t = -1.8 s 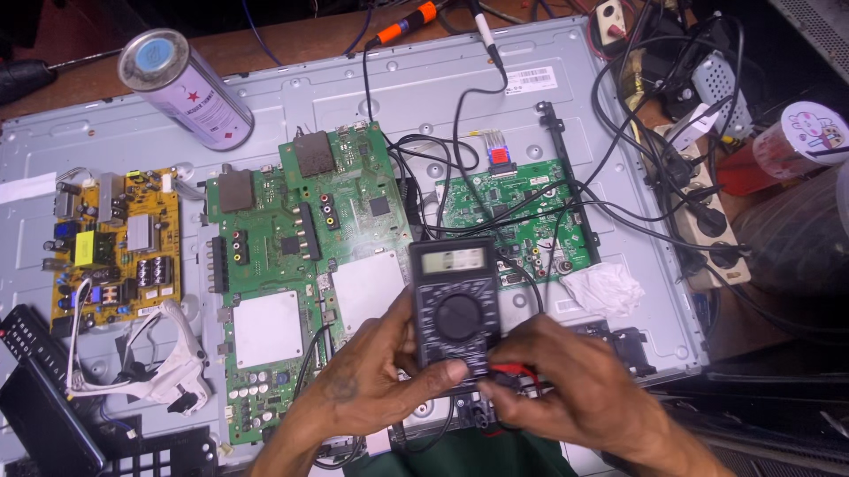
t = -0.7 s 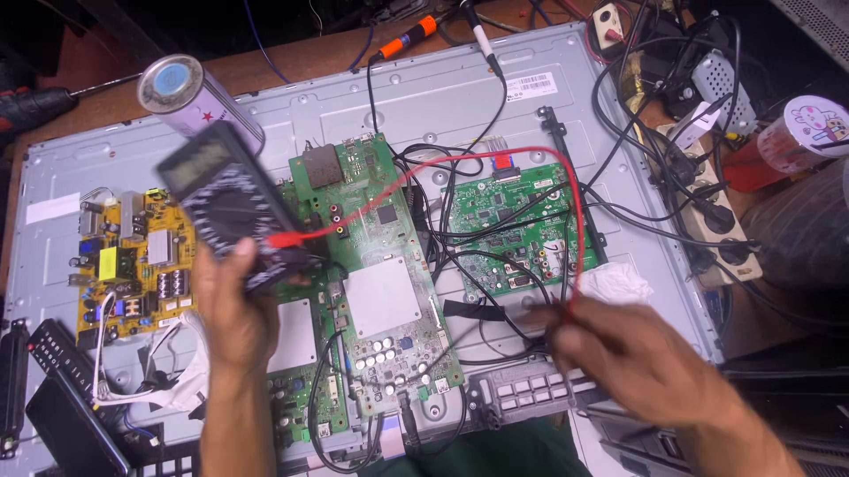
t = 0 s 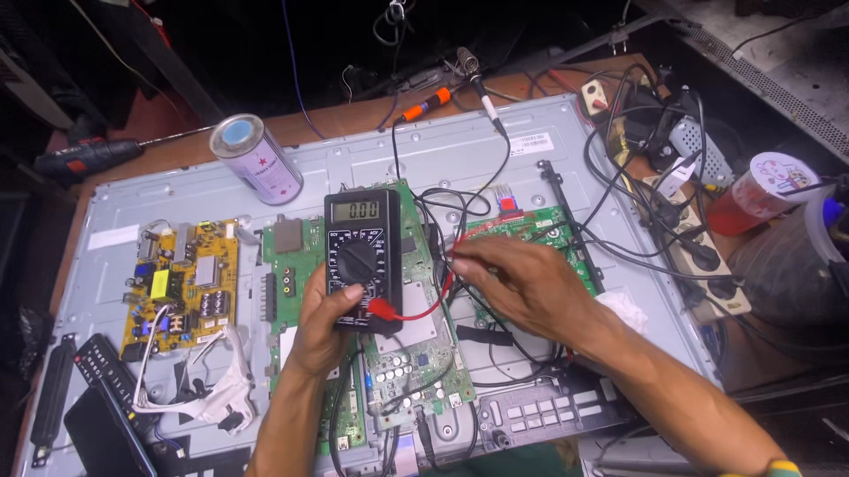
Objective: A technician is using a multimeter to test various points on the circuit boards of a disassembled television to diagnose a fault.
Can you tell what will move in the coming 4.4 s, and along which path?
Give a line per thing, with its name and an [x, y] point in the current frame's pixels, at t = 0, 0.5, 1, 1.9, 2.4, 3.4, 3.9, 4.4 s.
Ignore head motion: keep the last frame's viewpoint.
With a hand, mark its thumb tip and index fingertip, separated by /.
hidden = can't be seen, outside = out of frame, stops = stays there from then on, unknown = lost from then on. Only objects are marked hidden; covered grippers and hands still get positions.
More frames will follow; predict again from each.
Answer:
black digital multimeter: [361, 260] [384, 251] [257, 260] [306, 303] [312, 312] stops
red test probe with lead: hidden hidden hidden [527, 272] [493, 271] [331, 411] [298, 369] [326, 382]
black test probe with lead: hidden hidden hidden hidden hidden hidden [241, 358] [338, 342]
left hand: [353, 293]/[369, 267] [364, 277]/[389, 251] [259, 287]/[295, 248] [306, 309]/[283, 301] [311, 323]/[272, 308] [374, 366]/[386, 350] [266, 365]/[292, 351] [411, 377]/[413, 344]
right hand: [460, 263]/[449, 254] [431, 262]/[435, 265] [484, 251]/[493, 199] [642, 227]/[543, 220] [544, 224]/[486, 227] [446, 347]/[424, 299] [418, 356]/[389, 324] [421, 370]/[395, 322]

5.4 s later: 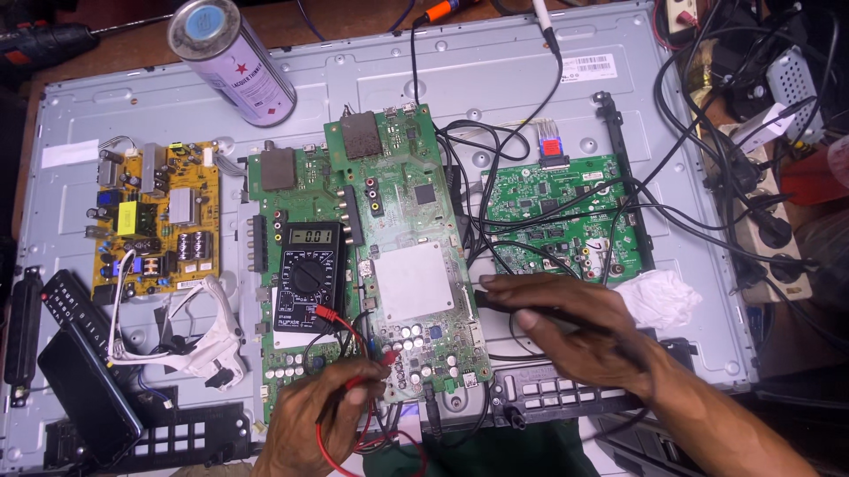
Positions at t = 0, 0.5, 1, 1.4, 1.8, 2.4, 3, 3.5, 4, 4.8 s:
red test probe with lead: [369, 372] [309, 336] [310, 318] [305, 313] [333, 328] [375, 372] [366, 370] [374, 367] [381, 368] [367, 365]
black test probe with lead: [531, 309] [523, 331] [485, 342] [484, 338] [497, 334] [486, 355] [489, 333] [502, 324] [489, 338] [489, 331]
left hand: [358, 388]/[372, 372] [329, 358]/[317, 347] [346, 337]/[320, 325] [352, 328]/[316, 316] [338, 349]/[339, 319] [370, 380]/[378, 373] [361, 377]/[370, 372] [368, 378]/[381, 360] [387, 372]/[392, 357] [375, 369]/[377, 360]
right hand: [515, 317]/[497, 298] [496, 337]/[474, 316] [465, 367]/[441, 333] [468, 361]/[445, 327] [485, 337]/[462, 308] [463, 358]/[441, 334] [467, 341]/[446, 326] [473, 334]/[454, 310] [464, 351]/[451, 339] [466, 348]/[451, 328]

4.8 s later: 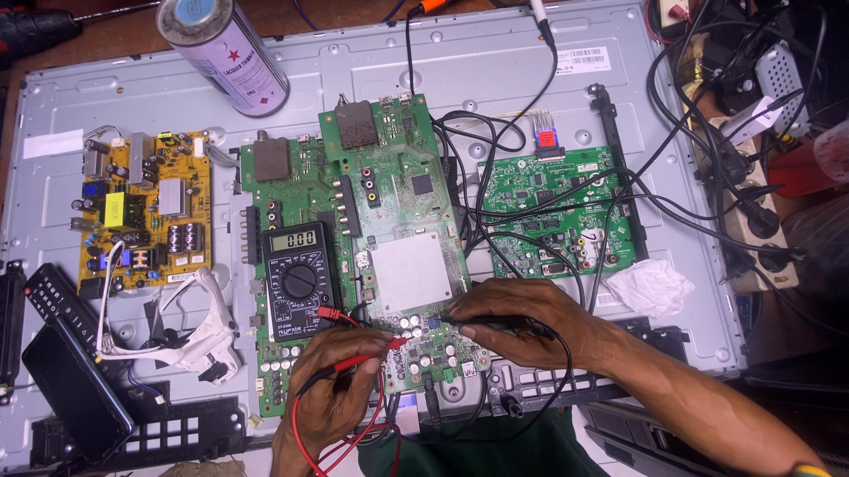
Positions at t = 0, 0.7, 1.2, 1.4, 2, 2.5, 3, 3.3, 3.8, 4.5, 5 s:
red test probe with lead: [367, 355] [369, 352] [371, 385] [355, 382] [410, 390] [403, 385] [387, 315] [380, 300] [167, 360] [178, 329] [198, 319]
black test probe with lead: [491, 319] [501, 304] [497, 314] [498, 315] [497, 316] [456, 346] [434, 297] [438, 299] [194, 334] [203, 309] [235, 303]
black LG remote control: [61, 303] [61, 303] [61, 303] [61, 303] [61, 303] [61, 303] [61, 303] [61, 303] [84, 315] [58, 275] [91, 266]
left hand: [375, 359]/[378, 349] [374, 357]/[360, 359] [375, 385]/[376, 384] [359, 382]/[358, 383] [417, 395]/[416, 386] [416, 377]/[421, 365] [299, 334]/[301, 308] [242, 339]/[235, 312] [90, 304]/[42, 301] [97, 287]/outside [100, 286]/outside
right hand: [468, 336]/[453, 316] [474, 317]/[458, 302] [473, 326]/[458, 310] [476, 327]/[462, 311] [473, 328]/[460, 312] [449, 374]/[427, 339] [416, 309]/[401, 305] [402, 294]/[386, 285] [174, 347]/[161, 337] [181, 318]/[175, 307] [206, 309]/[193, 297]

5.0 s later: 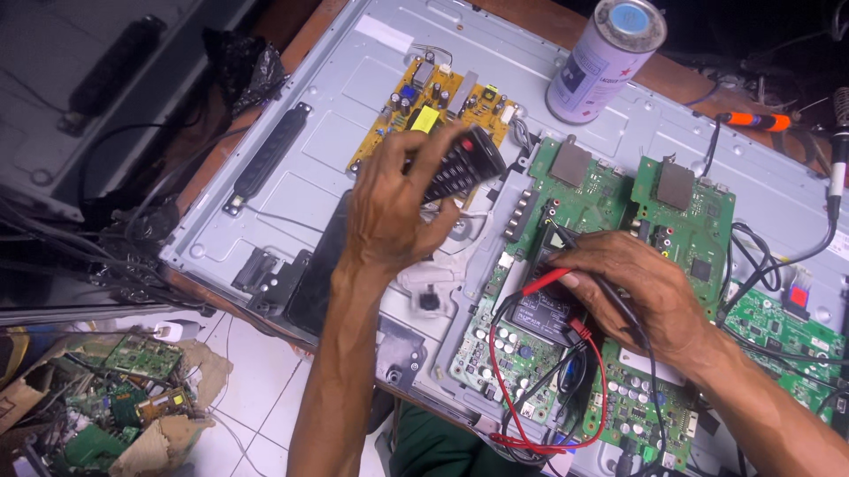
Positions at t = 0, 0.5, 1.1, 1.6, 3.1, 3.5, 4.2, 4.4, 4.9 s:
red test probe with lead: [545, 281] [601, 326] [723, 427] [760, 443] [746, 447] [723, 441] [693, 423] [701, 426] [744, 448]
black test probe with lead: [610, 294] [662, 334] [793, 430] [833, 454] [824, 464] [797, 453] [764, 437] [769, 440] [822, 468]
black LG remote control: [444, 172] [557, 340] [563, 357] [622, 392] [578, 383] [574, 416] [497, 387] [533, 400] [475, 272]
left hand: [444, 194]/[450, 124] [562, 321]/[580, 339] [628, 390]/[574, 334] [664, 429]/[633, 333] [632, 426]/[604, 358] [621, 462]/[589, 345] [533, 409]/[467, 311] [586, 438]/[517, 306] [498, 295]/[455, 208]
right hand: [566, 278]/[554, 261] [626, 325]/[611, 304] [757, 426]/[746, 403] [792, 442]/[787, 422] [777, 451]/[771, 424] [751, 450]/[746, 421] [725, 434]/[711, 404] [733, 440]/[716, 407] [772, 457]/[770, 429]

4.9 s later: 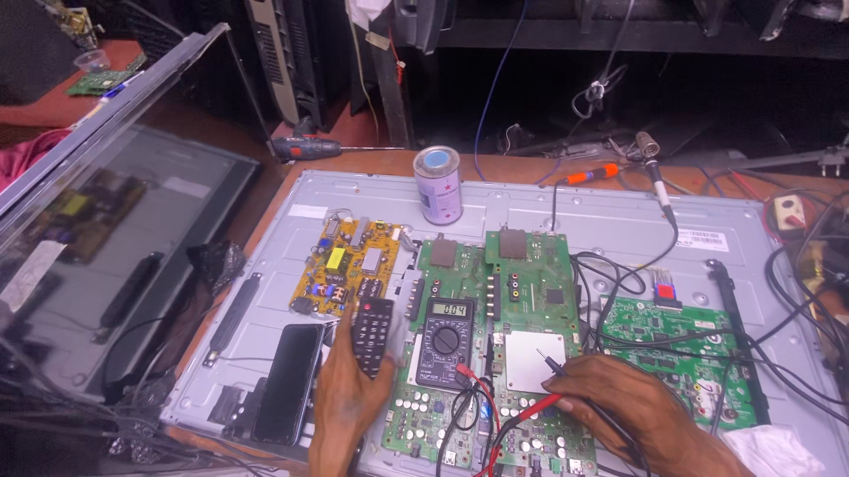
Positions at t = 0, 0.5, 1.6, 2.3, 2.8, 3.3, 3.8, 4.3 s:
red test probe with lead: [539, 407] [568, 402] [539, 409] [510, 414] [503, 413] [504, 415] [498, 419] [471, 392]
black test probe with lead: [589, 403] [621, 405] [635, 429] [636, 441] [632, 441] [639, 439] [632, 439] [628, 437]
black LG remote control: [370, 347] [373, 333] [386, 358] stops
left hand: [387, 359]/[341, 306] [390, 332]/[358, 290] [539, 421]/[551, 403] [518, 418]/[520, 412] [513, 415]/[512, 412] [508, 414]/[519, 414] [507, 418]/[511, 423] [482, 390]/[484, 395]
right hand: [561, 408]/[547, 386] [592, 401]/[581, 383] [606, 420]/[591, 390] [602, 426]/[592, 400] [603, 429]/[587, 416] [613, 429]/[597, 415] [610, 434]/[593, 419] [605, 430]/[591, 419]

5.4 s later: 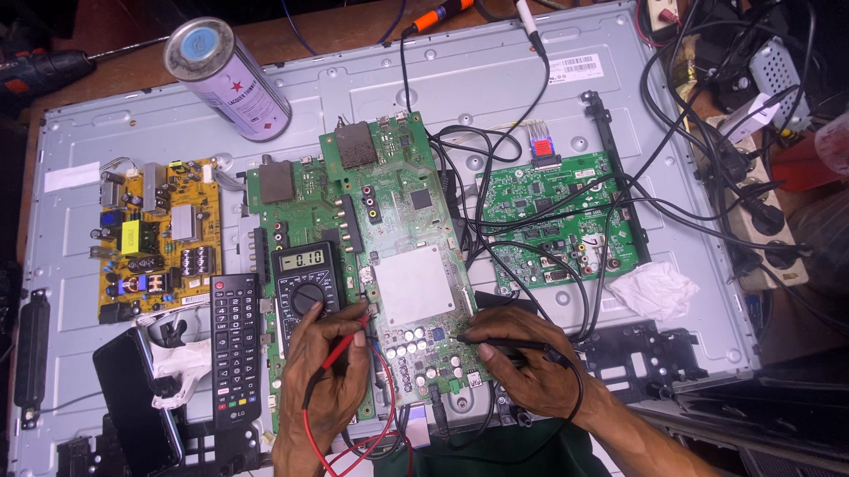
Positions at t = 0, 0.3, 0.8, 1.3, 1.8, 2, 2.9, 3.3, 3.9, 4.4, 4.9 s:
red test probe with lead: [341, 344] [362, 401] [445, 460] [468, 448] [548, 444] [557, 430] [602, 363] [523, 359] [486, 357] [477, 354] [469, 353]
black test probe with lead: [508, 342] [509, 390] hidden hidden hidden [423, 451] [450, 430] [463, 420] [463, 408] [458, 427] [459, 430]
left hand: [359, 339]/[354, 333] [389, 383]/[385, 370] [455, 455]/[462, 410] [477, 457]/[475, 399] [439, 427]/[444, 403] [421, 419]/[416, 433] [450, 470]/[427, 431] [480, 421]/[473, 412] [469, 414]/[471, 409] stops
right hand: [484, 346]/[469, 334] [465, 382]/[458, 364] [471, 462]/[450, 442] [487, 455]/[469, 429] outside/[575, 453] outside/[590, 469] [585, 369]/[576, 353] [512, 368]/[491, 347] [473, 364]/[452, 350] [464, 361]/[450, 350] [457, 359]/[446, 349]

